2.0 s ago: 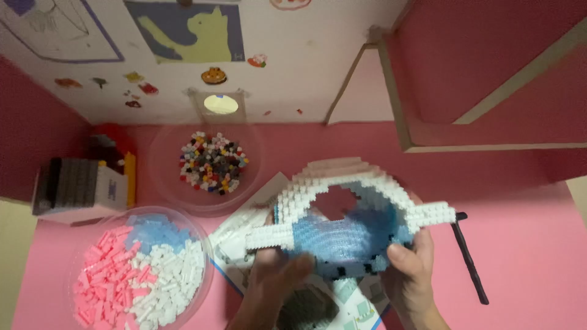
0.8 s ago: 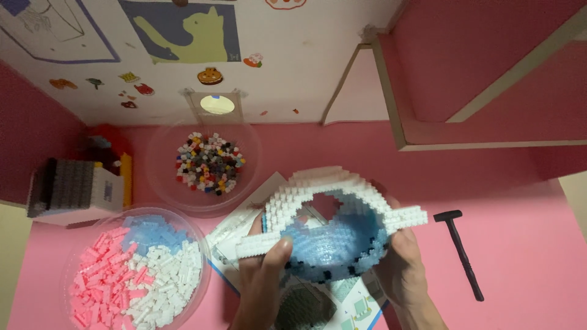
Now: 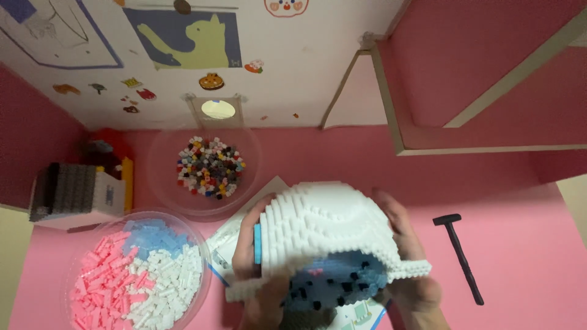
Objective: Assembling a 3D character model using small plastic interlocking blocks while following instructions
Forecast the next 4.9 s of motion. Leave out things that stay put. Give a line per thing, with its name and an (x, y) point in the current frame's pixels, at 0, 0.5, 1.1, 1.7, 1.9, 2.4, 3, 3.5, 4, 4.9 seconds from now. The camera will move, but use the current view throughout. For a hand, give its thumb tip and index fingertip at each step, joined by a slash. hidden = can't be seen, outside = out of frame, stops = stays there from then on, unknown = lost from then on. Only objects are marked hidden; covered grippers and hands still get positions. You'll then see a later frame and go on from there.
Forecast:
blue and white block character head: (326, 244) (325, 253) (331, 255) (340, 234) (348, 228) (355, 217) (342, 223) (337, 231) (343, 227) (357, 229)
left hand: (291, 249)/(269, 197) (327, 278)/(299, 200) (333, 303)/(318, 199) (333, 304)/(294, 172) (339, 300)/(306, 166) (355, 278)/(304, 159) (332, 250)/(303, 162) (325, 212)/(296, 164) (278, 190)/(285, 184) (271, 223)/(322, 206)
right hand: (432, 286)/(375, 194) (362, 287)/(342, 187) (375, 296)/(346, 182) (370, 284)/(361, 174) (373, 273)/(369, 172) (385, 265)/(385, 164) (382, 254)/(372, 163) (375, 221)/(346, 166) (376, 182)/(352, 184) (377, 137)/(323, 143)

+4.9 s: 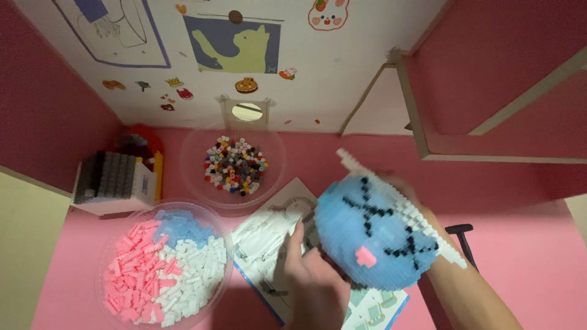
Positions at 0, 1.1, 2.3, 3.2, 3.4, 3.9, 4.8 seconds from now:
blue and white block character head: (378, 231) (351, 243) (367, 261) (338, 281) (342, 281) (353, 285) (392, 274)
left hand: (295, 222)/(341, 209) (301, 242)/(318, 223) (333, 275)/(288, 230) (321, 283)/(281, 235) (331, 281)/(285, 235) (339, 276)/(286, 241) (309, 264)/(291, 213)
right hand: (401, 144)/(347, 149) (388, 273)/(383, 224) (432, 273)/(401, 225) (465, 313)/(449, 183) (437, 327)/(430, 196) outside/(398, 232) outside/(404, 230)

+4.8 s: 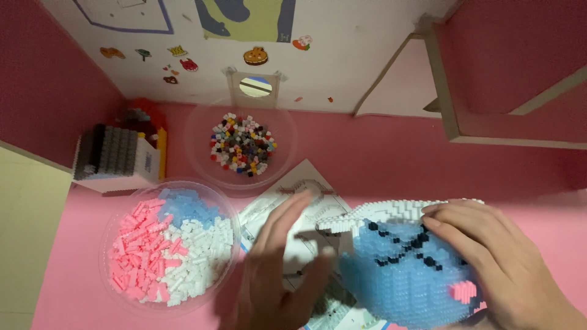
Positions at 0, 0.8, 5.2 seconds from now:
blue and white block character head: (413, 264) (412, 268) (377, 264)
left hand: (329, 253)/(308, 197) (312, 218)/(313, 242) (283, 218)/(337, 191)
right hand: outside/(428, 218) outside/(403, 227) (382, 298)/(364, 272)

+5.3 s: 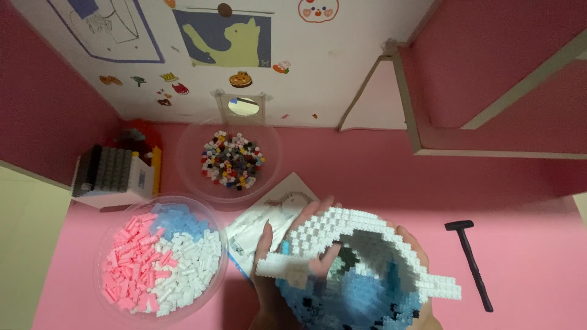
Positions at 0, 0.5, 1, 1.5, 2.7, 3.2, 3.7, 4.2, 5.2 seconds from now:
blue and white block character head: (354, 272) (361, 233) (396, 183) (411, 149) (388, 153) stops
folded instruction sheet: (273, 225) (273, 225) (273, 225) (273, 225) (274, 282) (281, 314) (281, 303) (297, 280) (298, 274)
left hand: (267, 225)/(317, 200) (292, 210)/(308, 190) (339, 270)/(325, 251) (316, 317)/(304, 292) outside/(318, 307) outside outside/(321, 320) outside/(318, 305) outside/(314, 307)
right hand: (361, 308)/(348, 282) (389, 254)/(381, 221) (413, 213)/(423, 172) (435, 182)/(425, 177) (397, 283)/(409, 263) outside/(334, 286) (322, 304)/(328, 268) (334, 271)/(338, 238) (328, 259)/(354, 248)

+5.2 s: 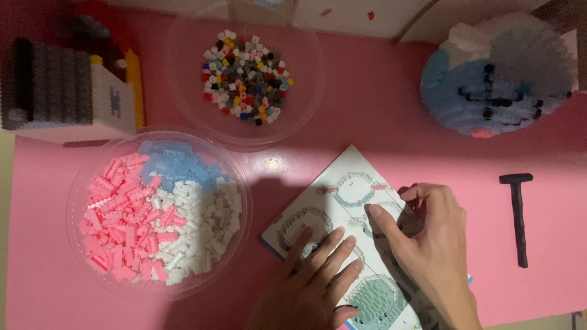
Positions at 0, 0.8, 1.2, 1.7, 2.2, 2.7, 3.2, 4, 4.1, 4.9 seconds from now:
folded instruction sheet: (362, 243) (463, 232) (460, 225) (430, 224) (398, 231) stops
small translucent blue block: hidden hidden hidden hidden hidden hidden (344, 199) (430, 214) (428, 222) (399, 210)
left hand: (364, 313)/(359, 265) (418, 253)/(375, 185) (433, 263)/(379, 194) (403, 275)/(363, 213) outside/(304, 318) outside (181, 177)/(173, 190) (194, 176)/(188, 176) (215, 300)/(242, 258) (377, 240)/(375, 234)
right hand: (374, 211)/(406, 199) (565, 227)/(575, 211) (572, 214)/outside (497, 191)/(505, 180) (321, 207)/(316, 182) (196, 174)/(220, 164) (352, 209)/(349, 202) (435, 223)/(433, 216) (432, 231)/(433, 223) (403, 226)/(404, 211)

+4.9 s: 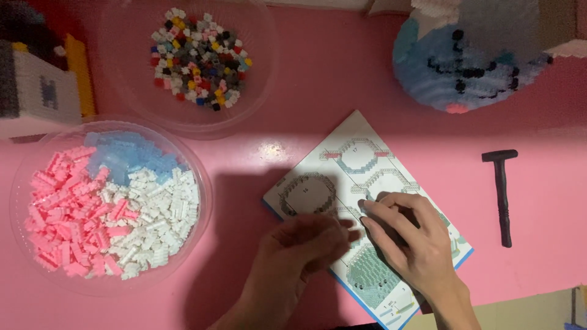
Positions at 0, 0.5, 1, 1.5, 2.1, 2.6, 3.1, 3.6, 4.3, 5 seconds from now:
small translucent blue block: (364, 203) (364, 197) (368, 198) (333, 170) (333, 181) (334, 180) (332, 182) (331, 186) (343, 178) (343, 182)
small translucent blue block: hidden (325, 147) (324, 158) (323, 168) (325, 182) (324, 181) (325, 182) (323, 187) (336, 179) (333, 182)
left hand: (340, 234)/(338, 227) (323, 140)/(337, 136) (321, 164)/(324, 139) (314, 173)/(324, 148) (322, 179)/(331, 156) (322, 180)/(331, 158) (321, 180)/(327, 156) (323, 183)/(332, 163) (327, 188)/(338, 165) (328, 179)/(335, 156)
right hand: (369, 219)/(368, 203) (369, 215)/(366, 197) (371, 211)/(370, 200) (341, 175)/(336, 165) (340, 187)/(337, 179) (340, 184)/(342, 178) (339, 187)/(337, 178) (337, 187)/(334, 181) (350, 185)/(348, 175) (348, 187)/(347, 177)

